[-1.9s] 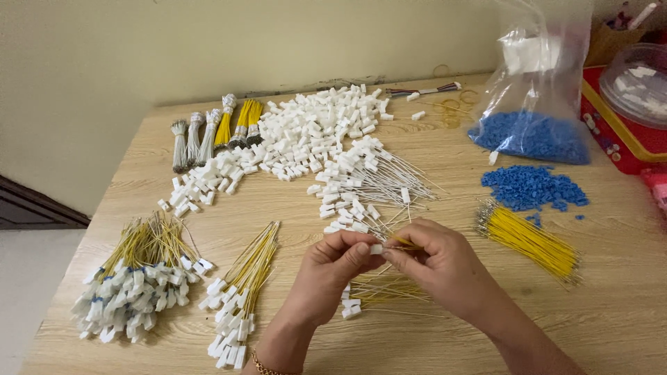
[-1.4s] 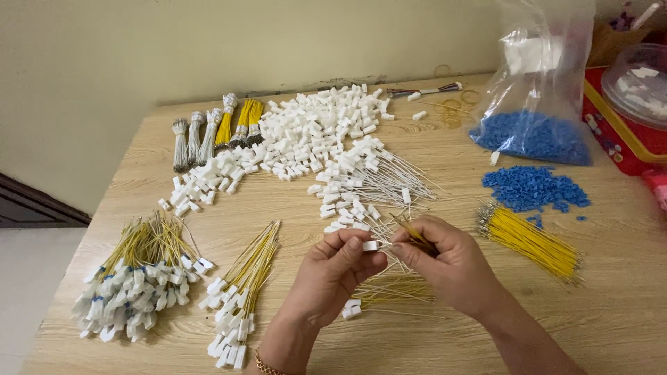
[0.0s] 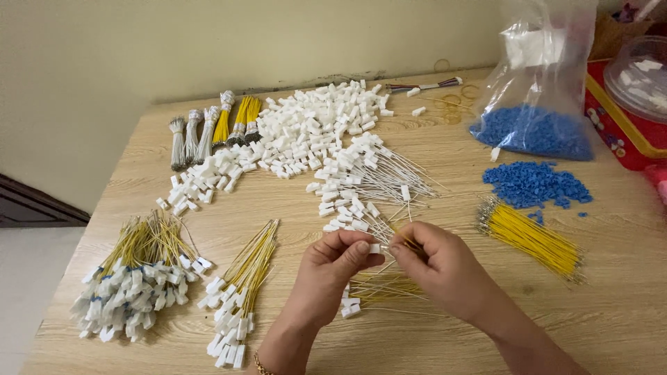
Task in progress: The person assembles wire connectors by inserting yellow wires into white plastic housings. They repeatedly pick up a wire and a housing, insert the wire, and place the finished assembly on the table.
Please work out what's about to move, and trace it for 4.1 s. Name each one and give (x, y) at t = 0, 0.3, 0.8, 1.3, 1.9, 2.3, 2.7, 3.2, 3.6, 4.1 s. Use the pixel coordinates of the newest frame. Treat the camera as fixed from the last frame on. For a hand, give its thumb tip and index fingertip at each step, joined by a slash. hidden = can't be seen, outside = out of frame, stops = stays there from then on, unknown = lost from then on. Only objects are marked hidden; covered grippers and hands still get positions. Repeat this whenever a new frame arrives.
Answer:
white connector housing with wire: (374, 249) (378, 254) (366, 265) hidden hidden hidden hidden hidden hidden hidden
white connector housing with wire: hidden hidden hidden hidden hidden (389, 186) (375, 235) (370, 246) (375, 252) (374, 254)
small bunch of yellow wires: (410, 243) (396, 246) (384, 260) (451, 210) (460, 216) (461, 213) (433, 231) (411, 242) (401, 247) (402, 252)
left hand: (363, 247)/(370, 243) (365, 252)/(372, 248) (355, 261)/(359, 258) (357, 277)/(357, 271) (403, 193)/(412, 189) (391, 193)/(394, 179) (365, 230)/(380, 228) (357, 238)/(375, 239) (363, 245)/(377, 244) (364, 247)/(376, 244)
right hand: (395, 250)/(397, 250) (390, 256)/(395, 251) (379, 266)/(379, 261) (439, 222)/(428, 223) (457, 224)/(449, 221) (445, 221)/(438, 217) (412, 239)/(413, 237) (397, 255)/(401, 249) (390, 258)/(391, 255) (390, 260)/(397, 257)

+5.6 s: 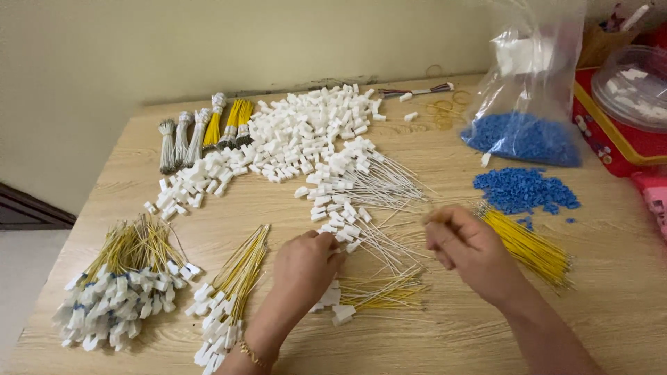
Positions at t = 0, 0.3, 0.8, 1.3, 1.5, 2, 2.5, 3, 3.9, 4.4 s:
white connector housing with wire: hidden (332, 250) (347, 246) (356, 251) (356, 252) (357, 251) (363, 254) hidden hidden hidden
white connector housing with wire: hidden hidden hidden hidden hidden hidden hidden hidden (356, 227) (352, 257)
small bunch of yellow wires: (431, 218) (400, 230) (395, 249) (391, 249) (390, 250) (394, 249) (375, 249) (434, 211) (417, 243) (391, 256)
left hand: (341, 254)/(331, 251) (346, 254)/(342, 243) (350, 245)/(357, 237) (344, 245)/(358, 238) (345, 246)/(359, 238) (347, 245)/(357, 239) (356, 249)/(365, 247) (347, 277)/(344, 270) (354, 226)/(359, 217) (344, 260)/(357, 249)
right hand: (436, 225)/(428, 223) (392, 240)/(385, 236) (381, 261)/(380, 256) (379, 260)/(380, 250) (378, 262)/(380, 252) (378, 258)/(379, 249) (372, 260)/(375, 253) (430, 218)/(424, 217) (400, 249)/(393, 237) (378, 259)/(377, 252)

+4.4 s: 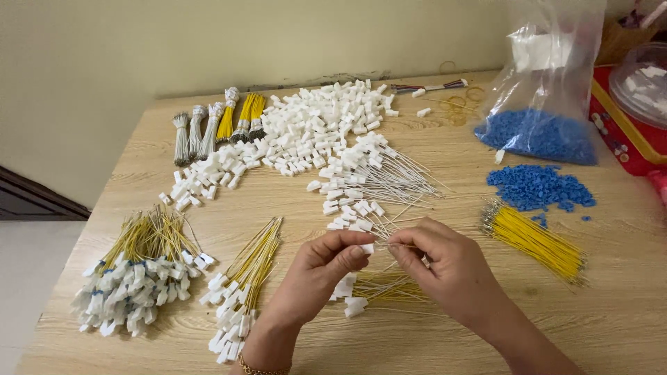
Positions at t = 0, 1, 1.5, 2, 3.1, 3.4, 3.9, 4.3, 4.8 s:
white connector housing with wire: (367, 249) (376, 252) (380, 255) hidden hidden hidden hidden hidden hidden
white connector housing with wire: hidden hidden hidden hidden (376, 245) (378, 246) (378, 245) (383, 254) (384, 257)
left hand: (359, 251)/(372, 241) (366, 252)/(376, 243) (373, 260)/(379, 255) (381, 209)/(391, 207) (370, 244)/(382, 238) (370, 243)/(383, 239) (369, 241)/(384, 237) (375, 251)/(386, 245) (376, 254)/(387, 250)
right hand: (393, 251)/(393, 244) (397, 251)/(396, 247) (391, 246)/(394, 249) (439, 231)/(443, 229) (397, 251)/(396, 241) (400, 252)/(400, 245) (404, 252)/(404, 244) (400, 258)/(396, 248) (394, 258)/(399, 254)

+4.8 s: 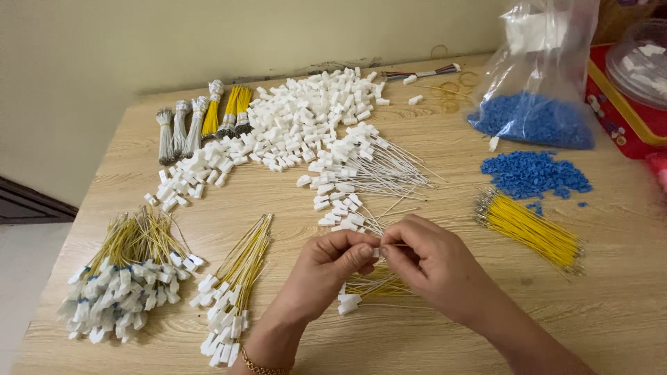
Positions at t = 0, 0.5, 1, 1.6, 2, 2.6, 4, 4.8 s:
small pile of yellow-and-white wired connectors: (372, 286) (372, 286) (356, 284) (362, 293) (372, 288) (368, 290) (262, 282) (264, 292)
left hand: (366, 250)/(378, 245) (355, 245)/(367, 242) (323, 270)/(316, 236) (377, 321)/(360, 252) (365, 298)/(361, 279) (373, 316)/(361, 266) (259, 304)/(257, 275) (363, 237)/(364, 217)
right hand: (384, 253)/(389, 249) (377, 249)/(380, 249) (372, 309)/(364, 256) (375, 300)/(367, 255) (386, 286)/(375, 250) (404, 259)/(392, 243) (408, 257)/(394, 247) (509, 220)/(517, 215)

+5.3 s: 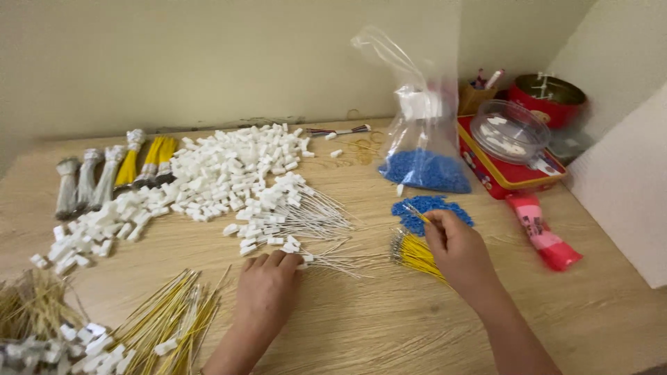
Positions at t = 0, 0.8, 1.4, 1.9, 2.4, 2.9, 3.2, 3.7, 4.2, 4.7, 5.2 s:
white connector housing with wire: hidden (291, 297) (290, 301) (291, 302) (285, 315) (287, 335) stops
white connector housing with wire: hidden hidden hidden hidden hidden hidden hidden hidden hidden (298, 262) (308, 285)
small bunch of yellow wires: (421, 217) (338, 280) (329, 290) (336, 289) (309, 306) (367, 251) (364, 244) (366, 245) (375, 235) (363, 264) (339, 273)
single yellow wire: hidden hidden hidden (351, 257) (376, 298) (376, 298) (376, 298) hidden hidden hidden hidden
left hand: (295, 272)/(296, 263) (285, 299)/(289, 284) (290, 305)/(293, 289) (295, 305)/(298, 289) (294, 320)/(297, 309) (294, 309)/(293, 291) (281, 270)/(280, 254) (308, 258)/(306, 245) (308, 248)/(302, 242) (293, 261)/(306, 257) (293, 278)/(311, 277)
right hand: (426, 227)/(430, 217) (325, 290)/(322, 284) (318, 303)/(321, 294) (321, 302)/(328, 296) (309, 318)/(311, 308) (355, 264)/(374, 259) (354, 256)/(366, 253) (360, 253)/(374, 253) (368, 243)/(380, 244) (350, 274)/(347, 270) (329, 285)/(335, 279)

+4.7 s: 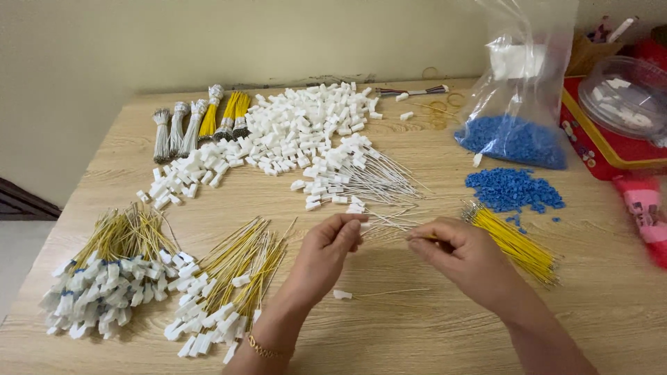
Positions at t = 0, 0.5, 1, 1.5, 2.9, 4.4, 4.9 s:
white connector housing with wire: (362, 227) (370, 251) (368, 251) (366, 253) (370, 254) (357, 313) (357, 313)
small bunch of yellow wires: (430, 239) (404, 243) (402, 246) (401, 244) (410, 254) (402, 230) (418, 237)
left hand: (357, 225)/(369, 223) (356, 241)/(373, 243) (354, 242)/(372, 244) (352, 243)/(369, 245) (356, 241)/(370, 247) (345, 251)/(340, 239) (338, 230)/(332, 218)
right hand: (415, 246)/(411, 242) (393, 254)/(400, 249) (391, 257)/(400, 250) (388, 257)/(382, 240) (397, 262)/(402, 253) (395, 238)/(402, 224) (403, 246)/(401, 240)

